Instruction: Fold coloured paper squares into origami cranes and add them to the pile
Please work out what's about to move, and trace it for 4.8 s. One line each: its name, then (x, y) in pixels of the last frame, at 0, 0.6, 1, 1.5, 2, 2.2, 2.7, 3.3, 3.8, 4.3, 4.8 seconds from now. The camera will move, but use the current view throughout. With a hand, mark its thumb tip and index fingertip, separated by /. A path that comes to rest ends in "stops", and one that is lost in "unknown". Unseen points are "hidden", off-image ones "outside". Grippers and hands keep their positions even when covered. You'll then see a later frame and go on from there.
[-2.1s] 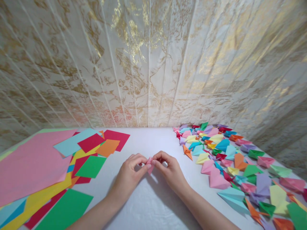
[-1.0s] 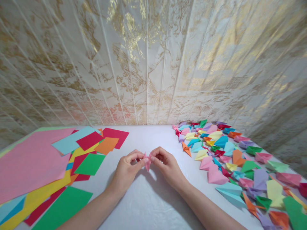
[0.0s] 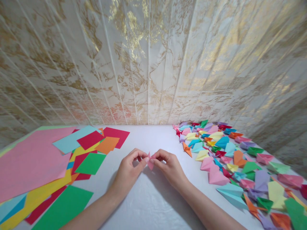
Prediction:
pink origami crane: (150, 162) (150, 162) (153, 160) (151, 163) (154, 165) (154, 166) (153, 165) (155, 165) (156, 167) stops
left hand: (148, 157)/(149, 161) (148, 155)/(148, 161) (151, 157)/(152, 164) (149, 159)/(148, 166) (152, 163)/(152, 170) (151, 162)/(151, 170) (148, 156)/(150, 158) (149, 159)/(150, 163) (149, 161)/(149, 166) (149, 159)/(151, 162) (149, 161)/(147, 166)

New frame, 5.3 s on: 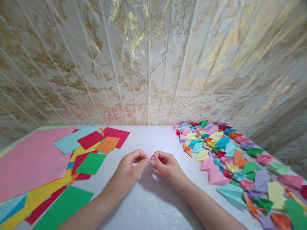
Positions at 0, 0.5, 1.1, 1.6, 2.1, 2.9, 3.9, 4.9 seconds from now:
pink origami crane: (156, 166) (157, 165) (154, 162) (155, 161) (156, 160) (157, 159) (157, 159) (156, 164)
left hand: (149, 159)/(148, 166) (149, 157)/(148, 165) (149, 158)/(148, 163) (149, 156)/(151, 159) (151, 156)/(149, 165) (154, 158)/(151, 164) (153, 157)/(151, 166) (153, 167)/(153, 169)
right hand: (149, 162)/(154, 166) (149, 160)/(153, 164) (149, 161)/(152, 164) (152, 157)/(154, 160) (152, 160)/(151, 164) (152, 159)/(151, 162) (154, 158)/(151, 161) (154, 154)/(156, 162)

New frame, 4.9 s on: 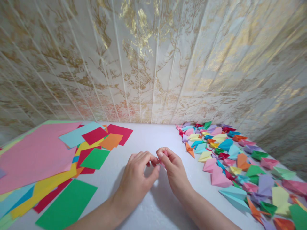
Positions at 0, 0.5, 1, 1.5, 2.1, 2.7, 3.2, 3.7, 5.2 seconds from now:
pink origami crane: (160, 162) (160, 160) (153, 158) (150, 157) (152, 159) (151, 156) (152, 163) (151, 165) (151, 161)
left hand: (157, 165)/(156, 167) (155, 159)/(154, 165) (152, 153)/(148, 162) (147, 153)/(142, 163) (145, 155)/(145, 163) (146, 159)/(143, 162) (146, 162)/(142, 157) (151, 169)/(143, 177) (150, 162)/(151, 173)
right hand: (158, 152)/(160, 160) (155, 154)/(155, 154) (156, 156)/(156, 159) (147, 158)/(148, 161) (147, 155)/(150, 154) (146, 159)/(151, 162) (145, 160)/(148, 166) (147, 158)/(147, 169) (152, 155)/(153, 160)

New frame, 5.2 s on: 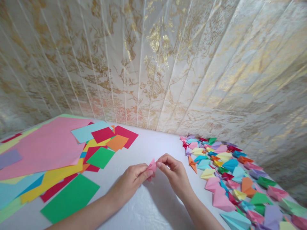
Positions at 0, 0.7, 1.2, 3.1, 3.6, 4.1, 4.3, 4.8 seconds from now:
pink origami crane: (152, 169) (151, 172) (191, 172) (199, 178) stops
green paper square: (71, 198) (71, 198) (71, 198) hidden hidden (133, 205) (144, 197) (145, 184)
left hand: (154, 169)/(153, 181) (154, 175)/(155, 184) (155, 180)/(157, 187) unknown
right hand: (156, 162)/(157, 168) (153, 169)/(150, 172) (188, 167)/(188, 172) unknown

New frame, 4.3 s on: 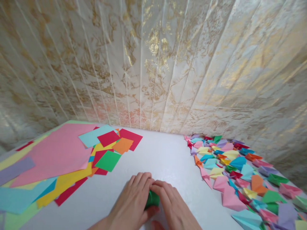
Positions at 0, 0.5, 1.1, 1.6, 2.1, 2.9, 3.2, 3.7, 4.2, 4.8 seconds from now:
green paper square: (152, 199) (151, 185) (149, 185) (150, 186) (151, 186) (154, 184) (153, 185) (152, 188) (155, 191) (155, 194)
left hand: (152, 203)/(155, 184) (154, 214)/(152, 185) (138, 214)/(146, 195) (138, 212)/(149, 198) (140, 212)/(150, 194) (152, 224)/(153, 197) (152, 225)/(149, 198) (149, 228)/(142, 199) (157, 218)/(154, 181) (159, 229)/(157, 199)
right hand: (154, 216)/(147, 189) (156, 196)/(155, 200) (157, 180)/(156, 183) (160, 180)/(158, 181) (159, 179)/(157, 180) (156, 187)/(153, 182) (155, 191)/(152, 182) (173, 191)/(165, 182) (164, 195)/(159, 186) (170, 196)/(157, 193)

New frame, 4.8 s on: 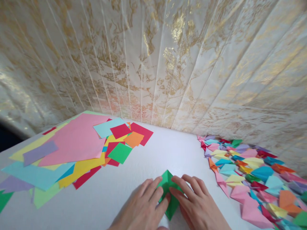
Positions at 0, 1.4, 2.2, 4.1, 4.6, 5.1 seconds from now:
green paper square: (168, 192) (166, 179) (168, 179) (167, 189) stops
large red paper square: (142, 133) (142, 133) (142, 133) (144, 132) (129, 128) (111, 122)
left hand: (170, 228)/(168, 196) (155, 204)/(165, 187) (162, 204)/(163, 191) (145, 127)/(146, 124) unknown
right hand: (183, 197)/(169, 191) (173, 174)/(170, 177) (168, 180)/(169, 176) (189, 184)/(181, 177) (187, 180)/(180, 175) (187, 180)/(180, 175)

